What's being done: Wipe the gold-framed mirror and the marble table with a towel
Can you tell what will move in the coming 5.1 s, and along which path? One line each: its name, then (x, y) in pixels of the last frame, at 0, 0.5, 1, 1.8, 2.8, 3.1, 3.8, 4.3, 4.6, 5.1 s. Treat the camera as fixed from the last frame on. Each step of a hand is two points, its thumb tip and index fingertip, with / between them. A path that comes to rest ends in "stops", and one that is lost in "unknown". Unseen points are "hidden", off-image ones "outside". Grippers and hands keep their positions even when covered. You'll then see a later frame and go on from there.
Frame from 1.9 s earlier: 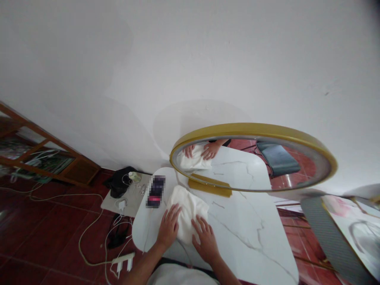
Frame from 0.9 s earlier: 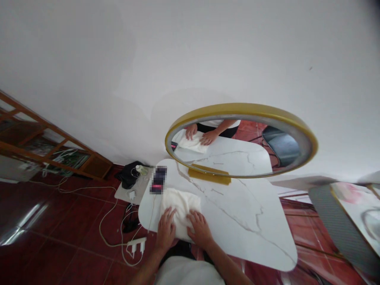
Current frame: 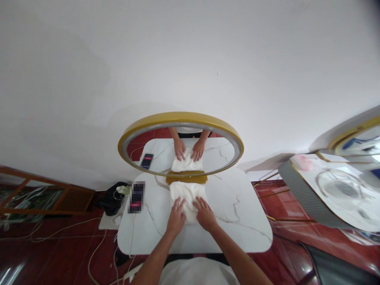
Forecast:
white towel: (188, 199) (206, 207) (231, 211) (236, 183) (236, 218) (206, 217) (193, 212) (206, 192) (225, 164) (163, 127)
left hand: (181, 215)/(185, 200) (196, 225)/(202, 207) (222, 229)/(227, 211) (231, 196)/(230, 183) (224, 242)/(231, 223) (193, 241)/(202, 221) (161, 203)/(163, 191) (127, 118)/(138, 117) (139, 117)/(146, 129) (143, 123)/(147, 126)
right hand: (201, 215)/(193, 202) (219, 226)/(213, 212) (243, 232)/(238, 217) (248, 195)/(242, 184) (245, 243)/(243, 226) (217, 236)/(213, 219) (183, 214)/(182, 198) (209, 195)/(215, 183) (225, 164)/(249, 142) (153, 138)/(140, 111)

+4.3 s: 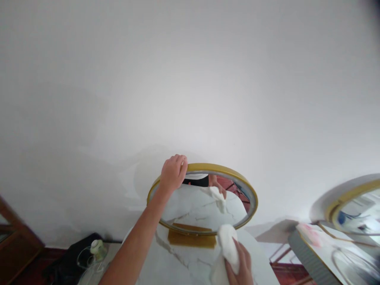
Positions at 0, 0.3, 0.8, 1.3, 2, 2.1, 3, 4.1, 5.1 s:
white towel: (226, 252) (254, 209) (208, 172) (231, 180) (211, 173) (216, 175) (222, 177) (242, 191) (220, 193)
left hand: (186, 162)/(187, 161) (187, 162)/(185, 171) (185, 166)/(184, 168) (186, 162)/(184, 170) (185, 167)/(183, 168) (186, 166)/(185, 168) stops
right hand: (229, 257)/(235, 240) (254, 210)/(269, 193) (197, 179)/(198, 159) (225, 179)/(228, 165) (197, 180)/(198, 164) (201, 181)/(202, 166) (206, 184)/(209, 167) (237, 191)/(248, 178) (209, 208)/(198, 198)

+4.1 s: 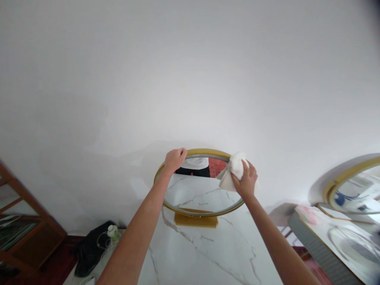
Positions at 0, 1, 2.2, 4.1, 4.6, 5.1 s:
white towel: (236, 172) (217, 175) (214, 166) (184, 189) (186, 172) (185, 186)
left hand: (185, 149)/(185, 157) (186, 149)/(186, 157) (186, 149)/(186, 156) (154, 175)/(161, 177) stops
right hand: (232, 172)/(241, 160) (208, 189)/(197, 179) (202, 175)/(197, 162) (177, 199)/(164, 190) (177, 180)/(169, 169) (176, 195)/(163, 188)

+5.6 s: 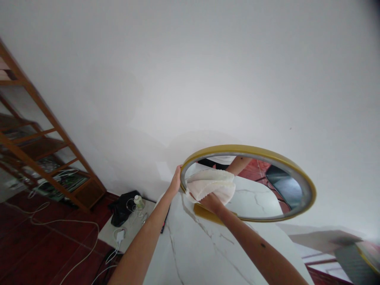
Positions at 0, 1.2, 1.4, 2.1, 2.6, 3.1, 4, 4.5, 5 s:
white towel: (210, 189) (225, 208) (228, 211) (240, 221) (234, 221) (254, 226) (331, 202) (313, 208) (317, 208)
left hand: (179, 167)/(185, 168) (179, 181)/(181, 178) (178, 181)/(180, 178) (195, 205)/(196, 203) (201, 206)/(203, 204) (199, 204)/(202, 202) (315, 181)/(326, 168) (300, 177)/(309, 166) (298, 181)/(304, 166)

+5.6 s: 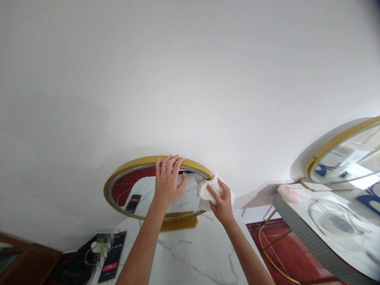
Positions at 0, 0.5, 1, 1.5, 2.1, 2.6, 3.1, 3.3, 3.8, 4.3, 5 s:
white towel: (213, 192) (222, 208) (225, 212) (221, 216) (213, 230) (212, 216) (199, 235) (199, 227) (186, 241) (170, 244) (151, 251)
left hand: (183, 173)/(184, 160) (184, 174)/(185, 160) (183, 174)/(185, 159) (197, 230)/(196, 224) (184, 220)/(184, 218) (180, 221)/(181, 219) (165, 222)/(164, 219) (163, 222)/(163, 219) (164, 224)/(165, 218) (157, 224)/(158, 218) (134, 225)/(136, 218)
right hand: (212, 197)/(207, 187) (222, 210)/(214, 197) (220, 210)/(213, 197) (221, 218)/(220, 204) (212, 225)/(205, 210) (214, 216)/(213, 203) (198, 229)/(194, 213) (200, 226)/(200, 212) (187, 226)/(190, 215) (171, 232)/(168, 218) (154, 230)/(157, 218)

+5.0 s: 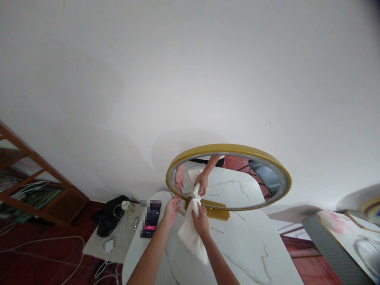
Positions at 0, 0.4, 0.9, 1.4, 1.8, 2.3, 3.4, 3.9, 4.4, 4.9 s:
white towel: (192, 228) (193, 224) (194, 208) (196, 217) (189, 203) (205, 229) (195, 215) (195, 193) (237, 185) (218, 177)
left hand: (177, 200)/(178, 195) (169, 197)/(168, 191) (170, 195)/(172, 189) (172, 196)/(172, 189) (170, 194)/(172, 190) (169, 193)/(171, 188) (167, 177)/(168, 168) (171, 177)/(169, 166) (197, 169)/(193, 152) (196, 167)/(193, 151)
right hand: (195, 211)/(196, 201) (192, 214)/(189, 199) (185, 205)/(179, 190) (189, 210)/(185, 196) (180, 200)/(175, 184) (199, 218)/(194, 203) (187, 208)/(182, 193) (193, 188)/(189, 171) (247, 182)/(259, 171) (221, 176)/(227, 161)

